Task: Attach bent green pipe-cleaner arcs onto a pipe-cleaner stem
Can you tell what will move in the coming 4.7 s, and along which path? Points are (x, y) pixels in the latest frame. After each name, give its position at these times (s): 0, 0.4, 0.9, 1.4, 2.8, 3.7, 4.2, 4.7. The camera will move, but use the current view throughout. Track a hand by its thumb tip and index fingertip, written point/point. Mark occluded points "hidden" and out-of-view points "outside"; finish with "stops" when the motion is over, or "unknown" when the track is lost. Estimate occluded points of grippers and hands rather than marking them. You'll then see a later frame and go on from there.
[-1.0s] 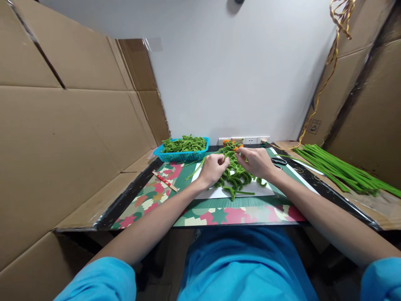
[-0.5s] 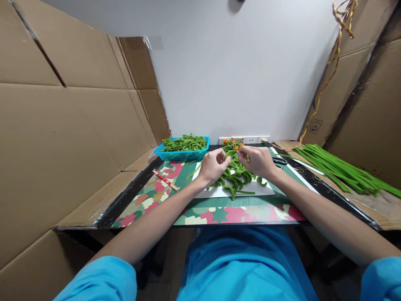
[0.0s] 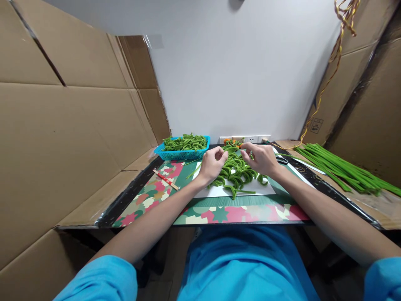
short straight green pipe-cleaner piece: (246, 192) (246, 192) (246, 192) (246, 192) (247, 190) (229, 146) (226, 144) (226, 146)
left hand: (229, 152)/(223, 160) (238, 156)/(233, 163) (236, 158)/(232, 164) (236, 162)/(233, 166) (242, 190)/(238, 189) (229, 148)/(227, 151) stops
right hand: (241, 152)/(241, 151) (239, 155)/(237, 150) (240, 158)/(237, 157) (241, 160)/(237, 161) (274, 172)/(259, 172) (260, 173)/(256, 171) (253, 190)/(242, 184) (252, 184)/(245, 180)

